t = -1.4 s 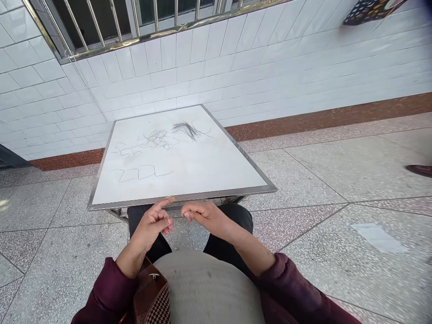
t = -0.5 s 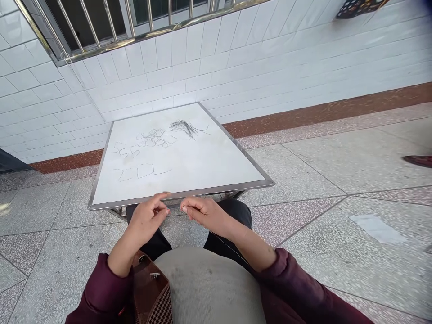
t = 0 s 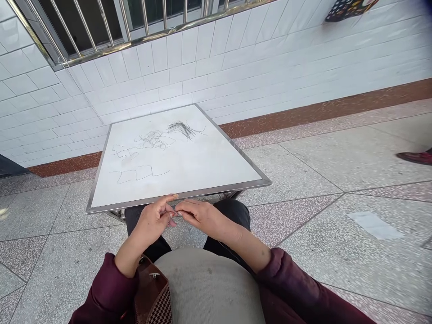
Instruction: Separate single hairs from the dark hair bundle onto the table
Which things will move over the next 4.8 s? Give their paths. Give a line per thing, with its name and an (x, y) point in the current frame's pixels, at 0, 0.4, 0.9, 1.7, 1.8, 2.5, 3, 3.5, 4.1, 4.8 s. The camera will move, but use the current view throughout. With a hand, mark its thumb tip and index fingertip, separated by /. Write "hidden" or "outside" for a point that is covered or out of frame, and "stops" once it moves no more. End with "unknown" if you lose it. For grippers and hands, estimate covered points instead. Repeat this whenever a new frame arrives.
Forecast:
thin hair-like wire strand, bent into steps: (177, 212) (177, 211) (176, 209) (175, 206) (175, 206) (170, 206) (171, 209) (170, 210) (167, 208) (165, 210)
left hand: (172, 214)/(178, 197) (175, 212)/(177, 196) (176, 210)/(176, 196) (174, 207)/(172, 192) (174, 206)/(171, 191) (171, 201)/(163, 190) (171, 201)/(165, 189) (169, 203)/(164, 192) (164, 200)/(161, 191) (161, 199)/(158, 191)
right hand: (180, 212)/(175, 215) (182, 209)/(176, 213) (181, 207)/(176, 211) (180, 205)/(177, 210) (180, 205)/(176, 207) (177, 209)/(171, 207) (177, 207)/(177, 211) (176, 212)/(173, 215) (174, 213)/(168, 210) (175, 216)/(168, 213)

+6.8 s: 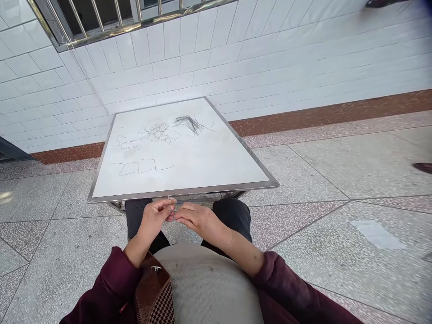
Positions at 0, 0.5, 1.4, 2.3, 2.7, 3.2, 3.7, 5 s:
thin hair-like wire strand, bent into steps: (173, 211) (176, 209) (176, 198) (178, 198) (173, 202) (170, 206) (171, 205) (168, 201)
left hand: (177, 206)/(177, 202) (178, 206)/(177, 200) (174, 201)/(173, 195) (172, 201)/(172, 197) (172, 201)/(172, 199) (173, 203)/(168, 192) (174, 201)/(173, 196) (166, 195)/(167, 193)
right hand: (177, 218)/(174, 221) (184, 217)/(179, 218) (187, 210)/(186, 193) (193, 202)/(192, 201) (189, 205)/(185, 196) (175, 214)/(178, 215) (175, 212)/(176, 215) (176, 208)/(173, 210)

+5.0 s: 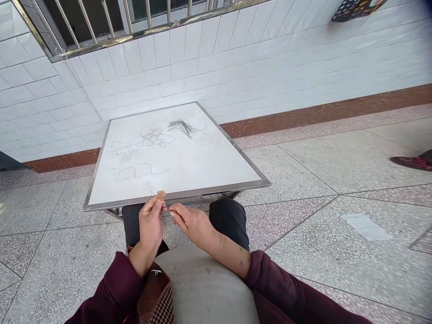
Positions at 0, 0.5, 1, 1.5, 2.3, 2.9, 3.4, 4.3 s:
thin hair-like wire strand, bent into steps: (164, 205) (160, 198) (155, 192) (157, 191) (165, 195) (164, 191) (169, 193) (162, 184)
left hand: (162, 199)/(163, 197) (160, 199)/(161, 198) (167, 202)/(167, 199) (169, 204)/(169, 200) (176, 210)/(176, 207) (172, 205)/(171, 200) (177, 208)/(175, 199) (164, 198)/(165, 192)
right hand: (173, 212)/(170, 214) (171, 211)/(170, 213) (173, 210)/(170, 208) (174, 213)/(170, 211) (178, 216)/(175, 218) (181, 206)/(184, 206) (184, 202)/(186, 194) (178, 194)/(173, 196)

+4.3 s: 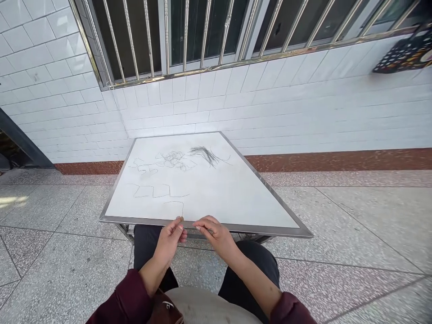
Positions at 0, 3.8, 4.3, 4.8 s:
thin hair-like wire strand, bent into steps: (182, 209) (198, 169) (190, 164) (190, 164)
right hand: (198, 224)/(193, 225) (209, 175)/(206, 177) (211, 167)/(210, 167) (215, 166)/(215, 168)

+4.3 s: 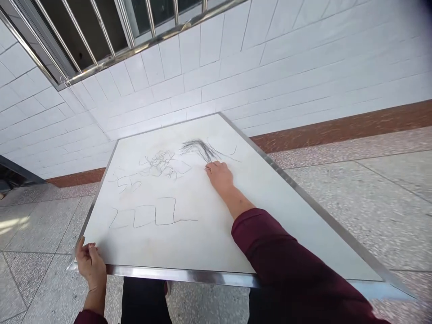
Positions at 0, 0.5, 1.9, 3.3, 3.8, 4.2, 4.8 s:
long thin hair-like wire strand: hidden (211, 159) (215, 171) (170, 251) (162, 304) outside outside
curved dark hair-like wire strand: hidden hidden (201, 166) (210, 201) stops
left hand: (91, 244)/(85, 237) (96, 243)/(93, 237) (97, 242)/(95, 235) (148, 273)/(148, 247) (141, 295)/(146, 273) outside/(166, 296) outside/(167, 301)
right hand: (208, 169)/(206, 169) (213, 167)/(213, 169) (223, 178)/(221, 178) (209, 298)/(203, 291) outside/(179, 307) outside/(185, 322) outside

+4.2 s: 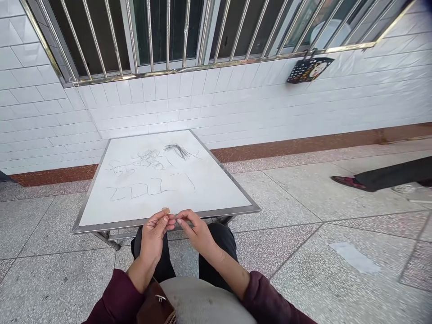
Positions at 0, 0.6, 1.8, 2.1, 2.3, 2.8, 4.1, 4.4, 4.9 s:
long thin hair-like wire strand: (175, 219) (174, 224) (177, 232) (174, 230) (174, 230) (175, 228) (189, 229) (189, 230) (178, 226)
left hand: (167, 216)/(168, 210) (169, 222)/(168, 214) (163, 226)/(162, 215) (160, 225)/(157, 214) (160, 225)/(157, 214) (160, 224)/(157, 213) (173, 225)/(179, 209) (173, 226)/(180, 210) (161, 220)/(164, 205)
right hand: (179, 219)/(178, 219) (179, 224)/(176, 226) (184, 229)/(177, 229) stops

